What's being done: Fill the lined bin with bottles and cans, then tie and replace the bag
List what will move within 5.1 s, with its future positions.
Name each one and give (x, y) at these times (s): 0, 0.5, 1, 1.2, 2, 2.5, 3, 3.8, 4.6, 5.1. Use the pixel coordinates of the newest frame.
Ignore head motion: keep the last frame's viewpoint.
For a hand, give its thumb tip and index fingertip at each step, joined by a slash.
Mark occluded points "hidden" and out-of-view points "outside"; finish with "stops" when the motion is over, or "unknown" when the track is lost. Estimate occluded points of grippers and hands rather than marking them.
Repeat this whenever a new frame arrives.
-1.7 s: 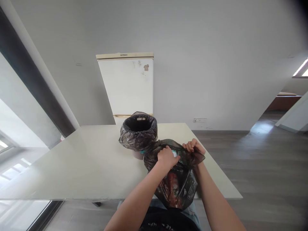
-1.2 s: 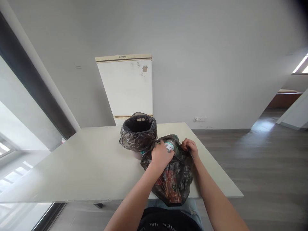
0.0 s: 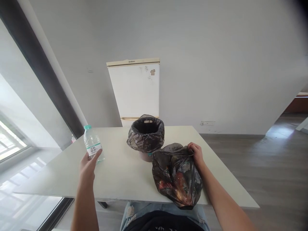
black plastic trash bag: (177, 176) (176, 176) (176, 175) (174, 175) (183, 178) (184, 180) (183, 179) (183, 176) (183, 173) (182, 171)
clear plastic bottle with teal cap: (93, 144) (99, 148) (102, 147) stops
clear plastic bottle with teal cap: hidden hidden hidden hidden hidden (190, 163) (186, 157) (182, 155) (178, 153) (175, 153)
left hand: (102, 151)/(98, 152) (110, 152)/(100, 151) (106, 146)/(90, 145) (121, 144)/(118, 140) (190, 161)/(183, 157) (196, 170)/(189, 154) (189, 155)/(180, 142) (184, 153)/(176, 132) (178, 144)/(177, 130) (173, 136)/(172, 129)
right hand: (190, 147)/(190, 150) (190, 147)/(190, 150) (192, 147)/(192, 149) (192, 148)/(192, 150) (204, 150)/(205, 157) (202, 150)/(203, 156) (200, 148)/(202, 154) (197, 145)/(199, 152) (194, 146)/(195, 151) (189, 145)/(186, 146)

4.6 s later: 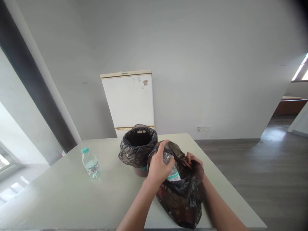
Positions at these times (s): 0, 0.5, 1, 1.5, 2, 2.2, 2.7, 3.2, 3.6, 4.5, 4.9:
black plastic trash bag: (180, 189) (179, 187) (178, 186) (182, 191) (177, 190) (178, 190) (179, 193) (178, 193) (176, 191) (173, 181) (173, 178)
clear plastic bottle with teal cap: (171, 168) (168, 168) (171, 170) (172, 173) (78, 179) (77, 182) (77, 178) stops
left hand: (172, 157)/(169, 142) (165, 149)/(164, 141) (171, 152)/(167, 142) (173, 160)/(169, 148) (72, 167)/(64, 163) (74, 161)/(68, 160) (82, 161)/(69, 159) (92, 178)/(69, 179) (80, 183)/(63, 182) (168, 212)/(177, 202) (161, 205)/(171, 202)
right hand: (189, 157)/(191, 163) (184, 156)/(181, 157) (176, 155)/(173, 145) (170, 155)/(169, 158) (173, 162)/(172, 165) (174, 164)/(173, 166) (174, 165)/(174, 167) (175, 163)/(176, 167) (180, 166)/(180, 168) (182, 180)/(183, 183) (186, 196)/(183, 182)

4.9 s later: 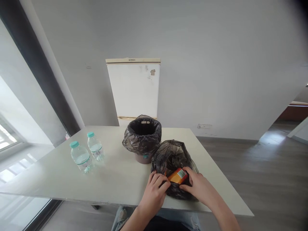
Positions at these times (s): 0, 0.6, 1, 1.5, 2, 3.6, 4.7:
orange soda can: (178, 176) (176, 177) (182, 162) (190, 160) (160, 176) (110, 153) (109, 152)
left hand: (160, 189)/(170, 187) (156, 191)/(167, 188) (160, 188)/(167, 188) (167, 203)/(173, 181) (163, 190)/(148, 167) (114, 160)/(102, 159) (148, 173)/(150, 175)
right hand: (184, 184)/(181, 171) (182, 174)/(186, 176) (193, 166)/(196, 170) (200, 166)/(194, 162) (172, 178)/(166, 180) (181, 175)/(180, 176) (160, 172)/(162, 161)

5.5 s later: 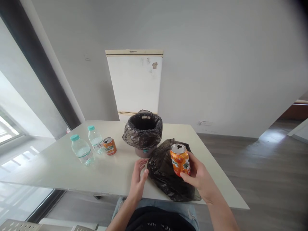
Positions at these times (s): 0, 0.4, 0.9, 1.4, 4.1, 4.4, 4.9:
black plastic trash bag: (171, 172) (171, 172) (171, 172) (171, 172) (161, 172) (170, 175) (180, 185)
orange soda can: (180, 160) (157, 173) (115, 157) (101, 158) stops
left hand: (147, 168)/(146, 161) (158, 191)/(146, 166) (124, 163)/(114, 156) (106, 161)/(96, 156) (137, 173)/(137, 169) (138, 176)/(139, 179) (143, 180)/(146, 183)
right hand: (181, 171)/(180, 152) (160, 187)/(158, 163) (197, 164)/(198, 153) (201, 167)/(201, 163) (196, 161)/(194, 163) (203, 163)/(200, 163) (205, 165)/(200, 164)

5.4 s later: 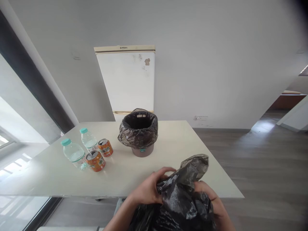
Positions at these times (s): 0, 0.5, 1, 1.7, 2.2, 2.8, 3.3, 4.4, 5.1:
black plastic trash bag: (184, 196) (170, 180) (168, 182) (177, 183) (168, 174) (166, 171) (165, 169) (163, 172) (168, 170)
left hand: (170, 201)/(173, 173) (135, 168)/(131, 168) (131, 163)/(128, 163) (149, 174)/(150, 173) (138, 169)/(143, 164) (143, 179)/(152, 171) (180, 194)/(181, 159) (158, 180)/(163, 162) (135, 177)/(142, 163)

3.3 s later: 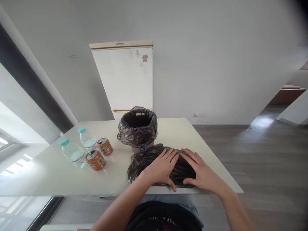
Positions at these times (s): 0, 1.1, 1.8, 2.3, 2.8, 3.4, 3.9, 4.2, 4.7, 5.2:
black plastic trash bag: (165, 167) (163, 170) (167, 168) (163, 168) (161, 169) (162, 168) (163, 170) (161, 170) (161, 171) (172, 168)
left hand: (180, 192)/(180, 157) (158, 178)/(163, 161) (135, 175)/(141, 162) (182, 193)/(174, 159) (185, 180)/(176, 153) (162, 173)/(159, 156) (141, 173)/(142, 158) (133, 170)/(133, 157) (131, 169)/(132, 157) (138, 171)/(140, 161)
right hand: (183, 178)/(180, 153) (172, 172)/(167, 157) (188, 174)/(185, 155) (181, 182)/(177, 154) (176, 163)/(173, 150) (180, 165)/(176, 152) (188, 165)/(185, 152) (188, 163)/(186, 151) (191, 163)/(195, 167) (205, 161)/(197, 151)

